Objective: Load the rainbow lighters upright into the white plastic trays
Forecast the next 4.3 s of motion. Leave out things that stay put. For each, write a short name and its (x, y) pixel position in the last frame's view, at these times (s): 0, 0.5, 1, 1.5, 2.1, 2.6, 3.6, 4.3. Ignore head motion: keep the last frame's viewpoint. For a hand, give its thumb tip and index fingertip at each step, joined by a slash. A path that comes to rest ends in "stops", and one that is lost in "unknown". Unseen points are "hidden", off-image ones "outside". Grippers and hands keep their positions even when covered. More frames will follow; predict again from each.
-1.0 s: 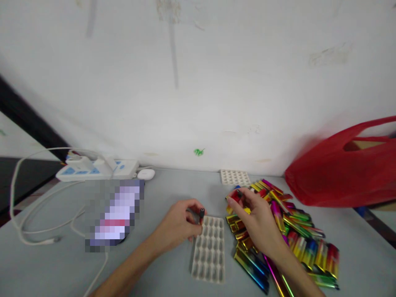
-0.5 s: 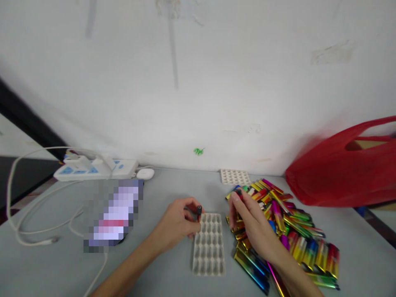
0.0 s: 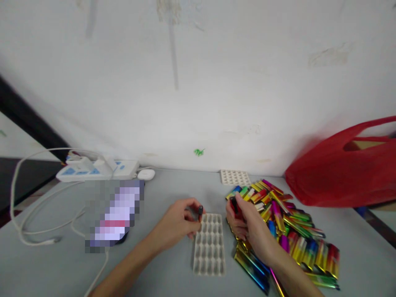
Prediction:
red and gold lighter: (235, 206) (239, 212) (226, 223) (223, 225) (225, 225) (219, 221) (209, 215) (206, 217)
left hand: (200, 228)/(203, 217) (204, 229)/(204, 214) (204, 228)/(204, 216) (205, 228)/(204, 216) (205, 228)/(204, 216) (204, 228)/(204, 216) (208, 229)/(203, 227) (208, 232)/(207, 222)
right hand: (236, 195)/(231, 218) (240, 196)/(239, 226) (222, 208)/(228, 239) (219, 208)/(225, 241) (220, 213)/(226, 241) unknown

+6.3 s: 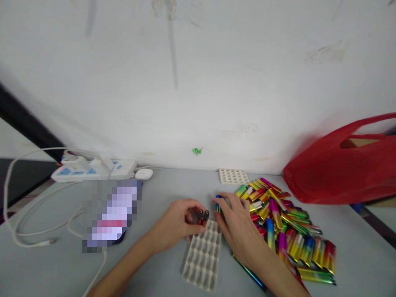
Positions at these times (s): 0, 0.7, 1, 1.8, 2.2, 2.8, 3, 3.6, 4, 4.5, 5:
white plastic slotted tray: (203, 255) (208, 248) (211, 245) (212, 243) stops
blue and gold lighter: (218, 205) (222, 205) (226, 203) (224, 214) (224, 212) (226, 212) (227, 211) (230, 211) (225, 215) (226, 217) (226, 218)
left hand: (206, 232)/(207, 220) (208, 227)/(204, 220) (209, 225)/(204, 217) (208, 222)/(201, 218) stops
right hand: (220, 211)/(212, 202) (220, 206)/(214, 197) (223, 204)/(217, 195) (216, 212)/(211, 207) (217, 210)/(213, 208) (218, 209)/(215, 208) (218, 207)/(218, 215) (229, 194)/(232, 227) (222, 199)/(227, 228) (222, 207)/(228, 231) (222, 204)/(228, 231)

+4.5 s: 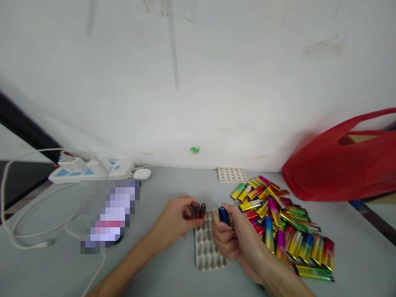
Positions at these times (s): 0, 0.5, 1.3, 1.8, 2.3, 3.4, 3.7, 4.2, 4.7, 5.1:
blue and gold lighter: (224, 217) (224, 217) (227, 214) (216, 204) (210, 207) (208, 212) stops
green and gold lighter: (238, 191) (238, 191) (238, 191) (238, 191) (238, 191) (237, 192) (228, 193) (223, 197) stops
right hand: (219, 207)/(227, 231) (220, 204)/(226, 231) (224, 197)/(223, 224) (218, 203)/(210, 202) (213, 210)/(206, 204) (230, 207)/(231, 190) (226, 209)/(222, 194) (227, 202)/(225, 189) (222, 205)/(223, 189) (222, 206)/(220, 195)

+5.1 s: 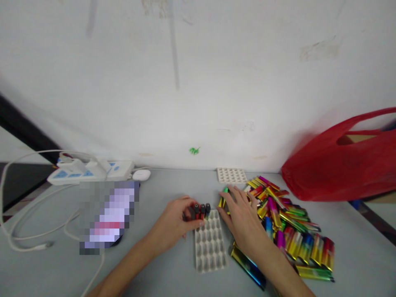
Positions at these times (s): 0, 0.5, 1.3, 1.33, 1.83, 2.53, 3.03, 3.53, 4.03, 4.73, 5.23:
green and gold lighter: (223, 197) (225, 198) (223, 203) (223, 203) (224, 203) (236, 202) (233, 203) (234, 207) (230, 212) (229, 215) (227, 215)
right hand: (222, 206)/(219, 195) (225, 205)/(220, 196) (219, 207)/(217, 206) (219, 207)/(217, 207) (218, 204)/(218, 208) (227, 199)/(225, 209) (224, 201)/(224, 213) (233, 193)/(234, 225) (223, 201)/(232, 226) (222, 205)/(228, 228) (225, 197)/(220, 224)

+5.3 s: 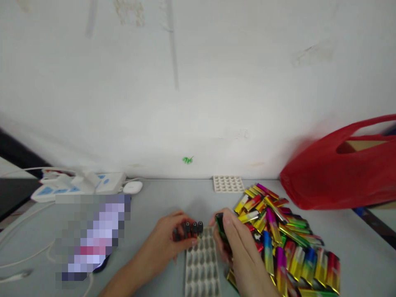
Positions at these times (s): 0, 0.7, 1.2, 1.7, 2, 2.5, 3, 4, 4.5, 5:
green and gold lighter: (221, 227) (211, 222) (206, 228) stops
red and gold lighter: hidden hidden hidden hidden hidden hidden hidden (241, 223) (242, 211) (227, 206)
left hand: (198, 239)/(197, 233) (198, 239)/(198, 233) (200, 239)/(197, 234) (202, 240)/(202, 229) (199, 241)/(201, 226) (199, 242)/(201, 225) (199, 244)/(199, 224) (198, 243)/(199, 230) stops
right hand: (223, 214)/(212, 229) (209, 225)/(206, 220) (206, 234)/(202, 226) (206, 235)/(202, 222) (206, 239)/(201, 222) (207, 236)/(203, 218) (213, 230)/(207, 213) (230, 238)/(232, 232) (230, 206)/(236, 211) (229, 203)/(223, 202)

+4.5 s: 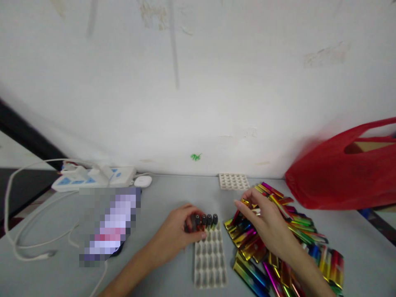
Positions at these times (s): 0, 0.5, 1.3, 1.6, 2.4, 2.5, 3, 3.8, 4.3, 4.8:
red and gold lighter: (249, 207) (234, 202) (241, 207) (243, 206) (239, 216) (238, 216) (238, 220) (238, 215) (237, 221) hidden
left hand: (206, 236)/(206, 224) (206, 235)/(206, 223) (206, 235)/(207, 221) (207, 233)/(206, 221) (207, 227)/(201, 220) stops
right hand: (237, 201)/(242, 207) (236, 198)/(230, 198) (240, 194)/(230, 213) (242, 193)/(236, 217) (234, 202)/(244, 230) (233, 204)/(244, 230) (231, 209)/(242, 233) (233, 201)/(237, 226) (229, 211)/(238, 234) unknown

